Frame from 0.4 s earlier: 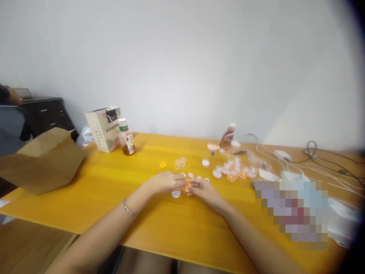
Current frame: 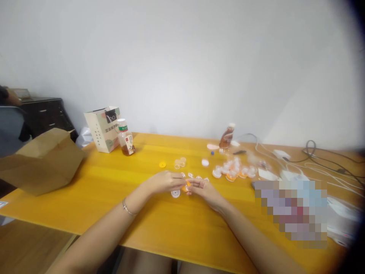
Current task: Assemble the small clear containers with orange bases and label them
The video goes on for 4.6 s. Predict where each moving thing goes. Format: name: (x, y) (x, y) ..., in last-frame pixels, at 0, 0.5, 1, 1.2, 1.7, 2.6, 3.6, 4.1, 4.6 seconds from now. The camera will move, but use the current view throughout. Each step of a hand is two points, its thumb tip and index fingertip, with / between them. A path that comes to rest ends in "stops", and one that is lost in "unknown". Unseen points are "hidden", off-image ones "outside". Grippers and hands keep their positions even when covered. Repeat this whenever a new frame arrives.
white round plastic disc: (176, 193) (176, 193) (176, 193) (176, 193) (176, 185) (185, 181) (177, 187) (178, 190) (178, 190)
left hand: (183, 187)/(187, 187) (182, 186)/(187, 187) (181, 188)/(185, 188) (182, 185)/(189, 183) (178, 190)/(182, 187) (185, 185)/(186, 179) (176, 193)/(180, 190) (180, 178)/(187, 173) (181, 177)/(182, 178)
right hand: (188, 187)/(182, 181) (188, 187)/(184, 179) (189, 185)/(184, 179) (188, 185)/(184, 179) (189, 182)/(188, 175) (187, 185)/(184, 178) (202, 173)/(201, 173) (206, 181)/(201, 175) (197, 181)/(193, 179)

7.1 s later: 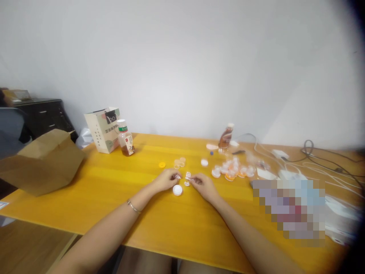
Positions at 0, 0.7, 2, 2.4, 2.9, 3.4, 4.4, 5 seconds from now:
small white plastic insert: (178, 177) (185, 177) (186, 175) (186, 176) (186, 176) (187, 177) (190, 177) (187, 176)
left hand: (177, 179)/(182, 178) (185, 178)/(189, 175) (186, 177)/(188, 170) (187, 177)/(188, 170) (187, 176)/(188, 173) (188, 177)/(189, 169) (185, 183)/(188, 185) (183, 170)/(185, 171)
right hand: (190, 180)/(189, 180) (189, 178)/(186, 180) (189, 180)/(188, 179) (188, 180)/(188, 178) (188, 179)/(188, 178) (191, 178)/(191, 180) (193, 175)/(192, 172) (190, 176)/(189, 173)

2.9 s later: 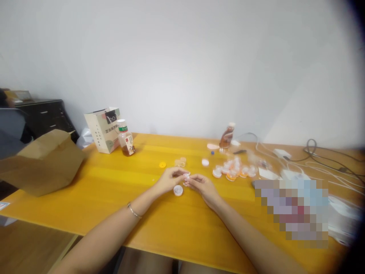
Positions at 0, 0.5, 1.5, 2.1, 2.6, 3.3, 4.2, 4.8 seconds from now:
left hand: (187, 177)/(189, 173) (188, 177)/(189, 169) (185, 183)/(188, 185) (183, 170)/(186, 171) (187, 176)/(188, 172) (186, 174)/(189, 173) (188, 177)/(188, 176) (186, 178)/(191, 175)
right hand: (189, 179)/(189, 178) (191, 178)/(192, 180) (193, 175)/(193, 172) (190, 176)/(190, 173) (189, 178)/(188, 174) (188, 179)/(187, 174) (188, 181)/(188, 178) (189, 179)/(190, 179)

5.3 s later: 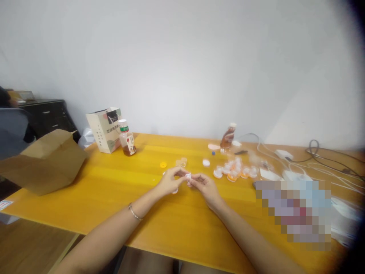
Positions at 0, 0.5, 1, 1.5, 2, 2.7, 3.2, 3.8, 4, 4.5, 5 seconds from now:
white round plastic disc: (175, 190) (175, 190) (175, 190) (175, 190) (174, 189) (174, 189) (180, 186) (182, 181) (182, 181) (187, 179) (187, 180)
small white plastic insert: (188, 177) (188, 176) (187, 177) (176, 176) (174, 183) (173, 185) (180, 181) (182, 175) (182, 176) (185, 174) (186, 176)
small clear plastic cover: (179, 163) (179, 163) (179, 163) (179, 163) (179, 163) (179, 163) (179, 163) (176, 167) (175, 168) (180, 166) (182, 172)
left hand: (189, 178)/(189, 175) (189, 178)/(193, 173) (189, 179)/(191, 175) (177, 175)/(180, 175) (174, 183)/(177, 184) (174, 186)/(175, 188) (181, 181)/(184, 180) (177, 171)/(180, 168) (176, 168)/(176, 164) (181, 168)/(182, 162) (185, 175)/(184, 170)
right hand: (190, 179)/(192, 178) (191, 179)/(192, 178) (190, 180)/(191, 178) (179, 190)/(180, 180) (175, 192)/(174, 186) (175, 193)/(174, 186) (177, 189)/(176, 181) (188, 178)/(182, 180) (186, 182)/(184, 176) stops

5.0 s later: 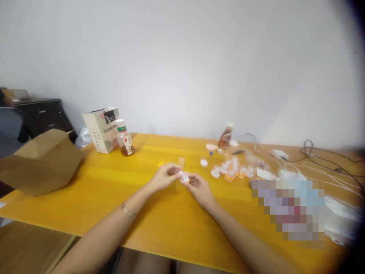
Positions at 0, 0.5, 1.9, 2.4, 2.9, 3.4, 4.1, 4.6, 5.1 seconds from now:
left hand: (182, 175)/(182, 170) (183, 176)/(176, 176) (181, 175)/(184, 176) (181, 178)/(184, 174) (183, 175)/(172, 181) (181, 174)/(183, 167) (182, 177)/(183, 171) (182, 176)/(182, 171) (181, 171)/(184, 167)

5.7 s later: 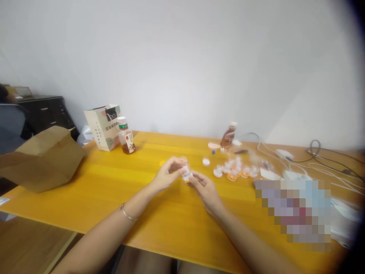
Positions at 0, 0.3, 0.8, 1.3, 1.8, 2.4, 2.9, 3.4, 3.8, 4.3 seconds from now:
right hand: (189, 177)/(186, 172) (188, 178)/(188, 171) (189, 178)/(187, 174) (189, 179)/(188, 174) (192, 178)/(186, 176) (193, 179)/(187, 175) (191, 178)/(186, 174) (191, 179)/(189, 173) (188, 184)/(190, 178) (192, 179)/(189, 179)

